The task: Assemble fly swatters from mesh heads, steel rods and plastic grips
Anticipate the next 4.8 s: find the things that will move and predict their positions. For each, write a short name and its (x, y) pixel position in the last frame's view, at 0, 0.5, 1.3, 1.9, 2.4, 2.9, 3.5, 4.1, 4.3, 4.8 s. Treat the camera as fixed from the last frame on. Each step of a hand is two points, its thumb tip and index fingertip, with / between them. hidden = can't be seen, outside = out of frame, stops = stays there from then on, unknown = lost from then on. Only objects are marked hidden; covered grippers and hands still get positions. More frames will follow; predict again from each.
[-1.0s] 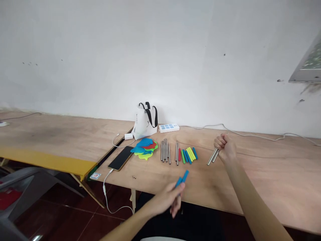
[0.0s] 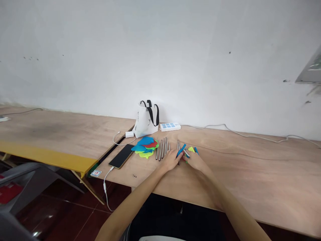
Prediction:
pair of steel rods: (192, 161) (198, 165) (202, 156) (176, 157) (179, 134) (174, 138) (172, 151) hidden hidden hidden
bundle of steel rods: (163, 149) (163, 149) (163, 149) (164, 147) (163, 147) (166, 148) (168, 150) stops
left hand: (183, 153)/(183, 153) (182, 150)/(179, 153) (177, 160)/(179, 157) (171, 151)/(170, 144) (169, 151)/(169, 146) (166, 147)/(168, 145) (168, 145)/(168, 143) (170, 143)/(171, 142) (169, 143)/(170, 142) (165, 142)/(168, 143)
right hand: (184, 157)/(181, 154) (186, 154)/(187, 155) (202, 145)/(202, 154) (173, 141)/(176, 142) (177, 128)/(178, 127) (172, 143)/(173, 138) (171, 150)/(172, 139) (169, 149)/(171, 141) (167, 149)/(169, 142) (168, 149)/(166, 142)

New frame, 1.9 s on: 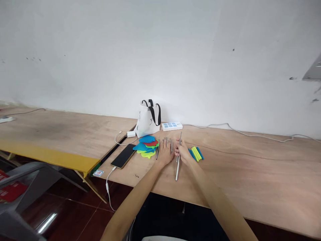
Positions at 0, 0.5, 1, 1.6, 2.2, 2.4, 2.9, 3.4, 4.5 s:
pair of steel rods: (179, 157) (181, 134) (176, 138) (174, 150) hidden hidden hidden hidden hidden
bundle of steel rods: (166, 147) (165, 146) (168, 148) (170, 149) (173, 150) (172, 150) (170, 151) (167, 150) (169, 147)
left hand: (173, 151)/(171, 143) (171, 150)/(171, 145) (168, 146)/(170, 145) (170, 144)/(170, 142) (172, 143)/(173, 141) (171, 142)/(172, 141) (167, 142)/(170, 142) (163, 141)/(166, 141) (167, 140)/(169, 142)
right hand: (175, 141)/(178, 141) (179, 128)/(180, 126) (174, 142)/(174, 137) (173, 150)/(174, 139) (170, 149)/(173, 141) (169, 148)/(171, 141) (170, 148)/(168, 142) (166, 144)/(166, 143) (170, 143)/(172, 135)

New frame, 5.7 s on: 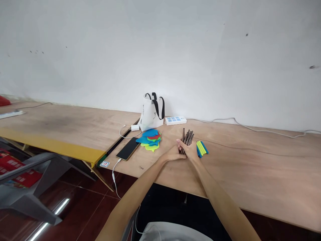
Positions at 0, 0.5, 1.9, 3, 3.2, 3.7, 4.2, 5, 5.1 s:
bundle of steel rods: (186, 141) (185, 142) (181, 142) (179, 142) (179, 141) (177, 137) (174, 141) stops
left hand: (188, 159)/(189, 150) (191, 156)/(190, 143) (189, 148)/(183, 151) unknown
right hand: (176, 141)/(179, 141) (177, 135)/(180, 133) (176, 130)/(177, 127) (171, 147)/(170, 143) (172, 145)/(172, 138) (175, 141)/(177, 134) (172, 152)/(176, 141) (170, 152)/(175, 142) (169, 151)/(175, 141)

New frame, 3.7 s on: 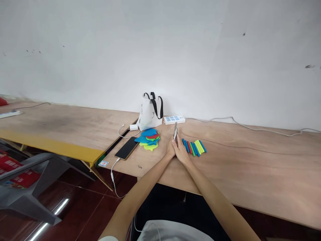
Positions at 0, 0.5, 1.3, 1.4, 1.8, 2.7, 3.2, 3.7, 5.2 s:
bundle of steel rods: (175, 136) (172, 140) (174, 140) stops
right hand: (173, 141)/(175, 134) (171, 151)/(174, 141) (168, 151)/(174, 142) (168, 150)/(174, 141) (169, 153)/(174, 143) (176, 162)/(178, 152) (176, 168)/(178, 156) (178, 172)/(178, 158) (181, 171)/(178, 160)

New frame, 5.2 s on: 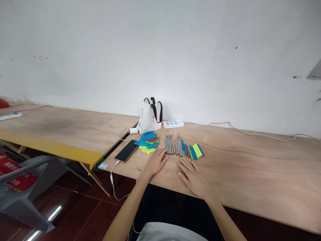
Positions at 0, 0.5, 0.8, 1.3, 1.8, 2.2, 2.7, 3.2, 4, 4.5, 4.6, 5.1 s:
blue mesh swatter head: (149, 136) (149, 136) (149, 136) (149, 136) (149, 136) (149, 136) (149, 136) (149, 136) (153, 138) (154, 141) (154, 141) (159, 144)
row of coloured plastic grips: (195, 151) (195, 151) (195, 151) (195, 151) (195, 151) (193, 149) (198, 149) (200, 149) stops
left hand: (168, 157)/(168, 150) (168, 157)/(169, 150) (168, 157)/(169, 150) (168, 157)/(168, 150) (168, 157)/(169, 151) (168, 157)/(169, 151) (168, 158)/(169, 151) (164, 149)/(165, 143) (157, 143)/(157, 140) (156, 146)/(158, 143) (155, 146)/(159, 142) (162, 148)/(167, 143)
right hand: (179, 174)/(176, 163) (179, 174)/(176, 164) (179, 175)/(177, 164) (180, 173)/(178, 164) (185, 168)/(184, 160) (184, 154)/(180, 147) (187, 152)/(183, 146) (188, 152)/(185, 151) (189, 155)/(181, 151) (189, 154)/(182, 152) (188, 154)/(182, 152) (186, 154)/(182, 151)

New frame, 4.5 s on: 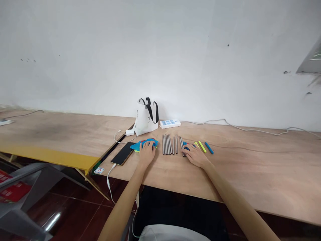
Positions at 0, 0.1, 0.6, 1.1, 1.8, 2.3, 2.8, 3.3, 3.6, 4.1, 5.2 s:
blue mesh swatter head: (150, 142) (151, 143) (156, 145) (160, 157) (164, 164) (157, 159) (151, 160) stops
pair of steel rods: (182, 146) (182, 146) (181, 145) (182, 151) (186, 160) (189, 162) (183, 168) (183, 170) stops
left hand: (153, 147)/(155, 144) (153, 147)/(156, 143) (159, 148)/(164, 143) (163, 157)/(169, 150) (173, 168)/(173, 165) (168, 161)/(171, 159) (178, 167)/(179, 163) (181, 171)/(184, 168) stops
right hand: (187, 153)/(180, 152) (186, 153)/(180, 152) (183, 154)/(179, 151) (186, 167)/(180, 160) (188, 170)/(186, 171) (198, 170)/(194, 169) (187, 171)/(183, 171) (185, 171)/(182, 171) (189, 162)/(185, 162) (188, 151)/(186, 149) (191, 150)/(187, 145)

